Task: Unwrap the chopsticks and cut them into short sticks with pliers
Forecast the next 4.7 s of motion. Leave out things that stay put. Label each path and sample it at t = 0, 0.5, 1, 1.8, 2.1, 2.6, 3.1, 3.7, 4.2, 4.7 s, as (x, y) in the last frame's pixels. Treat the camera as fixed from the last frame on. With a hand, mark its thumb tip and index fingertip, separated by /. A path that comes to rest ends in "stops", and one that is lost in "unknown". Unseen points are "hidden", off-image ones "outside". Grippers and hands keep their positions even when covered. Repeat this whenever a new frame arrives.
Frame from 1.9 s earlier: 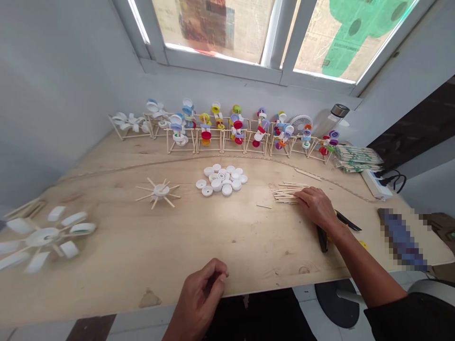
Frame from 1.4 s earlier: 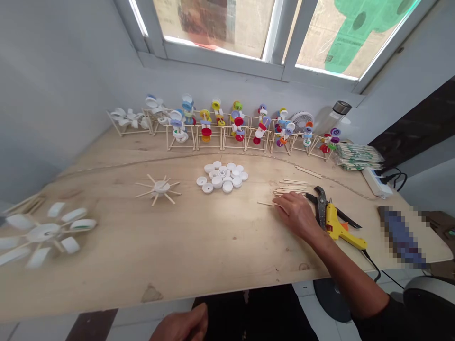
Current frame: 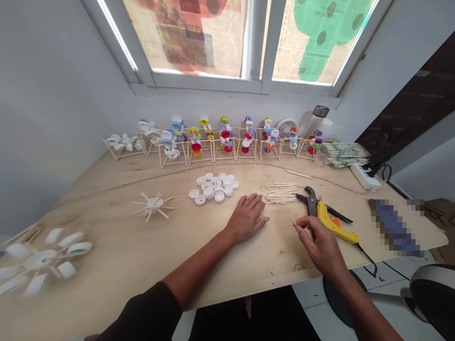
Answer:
short wooden stick: (293, 220) (273, 201) (273, 196) (284, 199) (293, 202) (303, 204) (318, 215) (317, 217) (301, 224) (258, 226)
left hand: (267, 219)/(266, 208) (265, 217)/(266, 214) (279, 259)/(286, 251) (303, 263)/(302, 237) (316, 295)/(317, 260) (317, 317)/(322, 273) (321, 309)/(329, 277) (340, 330)/(336, 282) (210, 269)/(196, 244) outside
right hand: (298, 227)/(297, 227) (277, 204)/(276, 206) (277, 199)/(277, 201) (286, 200)/(287, 202) (297, 204)/(297, 206) (309, 214)/(307, 215) (324, 221)/(322, 222) (318, 228)/(318, 228) (302, 235)/(302, 235) (266, 233)/(263, 237)

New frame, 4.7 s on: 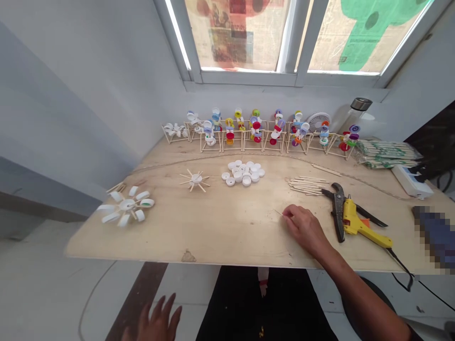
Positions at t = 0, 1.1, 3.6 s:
short wooden stick: (279, 212) (276, 202) (276, 202)
left hand: (187, 300)/(193, 286) (218, 262)/(220, 254) unknown
right hand: (287, 217)/(284, 219) (314, 292)/(303, 288) (293, 188)/(290, 189)

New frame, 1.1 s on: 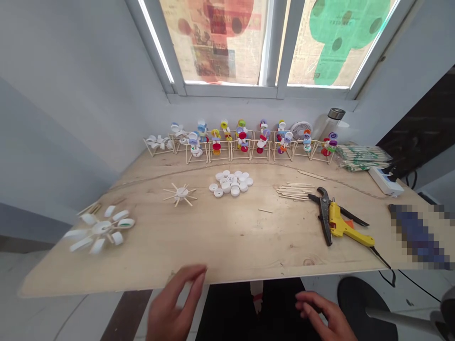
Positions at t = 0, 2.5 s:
right hand: (307, 301)/(297, 297) (281, 195)/(279, 196)

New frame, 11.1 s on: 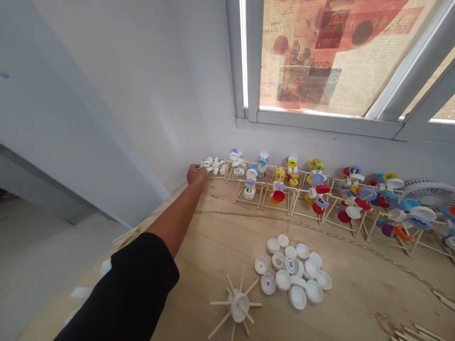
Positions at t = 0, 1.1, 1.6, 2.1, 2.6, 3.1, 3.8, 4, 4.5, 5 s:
white bottle-cap wheel with axle: (214, 166) (213, 167) (203, 174) (180, 271) outside outside outside outside outside outside
wooden stick stand: (214, 174) (214, 177) (203, 184) (181, 293) outside outside outside outside outside outside
left hand: (204, 166)/(199, 167) (207, 168)/(205, 169) (197, 172)/(195, 174) (163, 320)/(156, 266) outside outside outside outside outside outside

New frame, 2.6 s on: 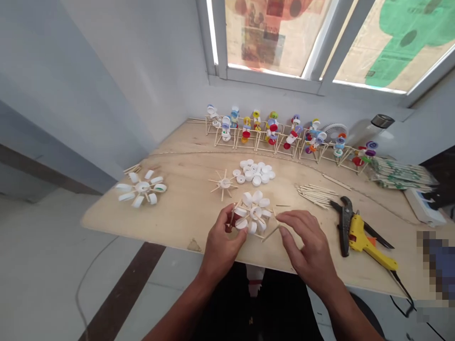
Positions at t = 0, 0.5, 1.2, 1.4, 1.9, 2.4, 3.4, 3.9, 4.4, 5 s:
white bottle-cap wheel with axle: (254, 211) (253, 214) (253, 215) (252, 217) (250, 217) (245, 217) (254, 209) (262, 215) (264, 217) (255, 214)
left hand: (246, 227)/(237, 205) (250, 228)/(242, 208) (238, 216)/(238, 209) (238, 217)/(236, 210) (239, 216)/(236, 209) (241, 216)/(239, 209) (236, 214)/(237, 206) (252, 214)/(254, 206) (235, 212)/(236, 202) (237, 215)/(238, 207)
right hand: (284, 230)/(276, 221) (263, 219)/(263, 223) (265, 214)/(260, 218) (265, 215)/(260, 218) (268, 214)/(264, 217) (269, 216)/(266, 217) (282, 211)/(278, 211) (281, 218)/(278, 217) (277, 222)/(271, 221) (268, 218)/(264, 216)

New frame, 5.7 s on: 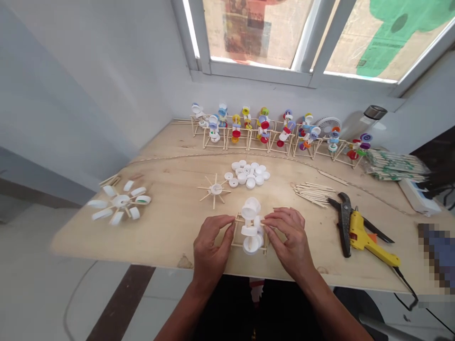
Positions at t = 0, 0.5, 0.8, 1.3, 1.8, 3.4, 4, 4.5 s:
right hand: (268, 227)/(261, 225) (270, 228)/(264, 226) (273, 232)/(270, 222) (277, 235)/(275, 222) (277, 235)/(274, 223) (285, 239)/(280, 225) (286, 246)/(284, 234) unknown

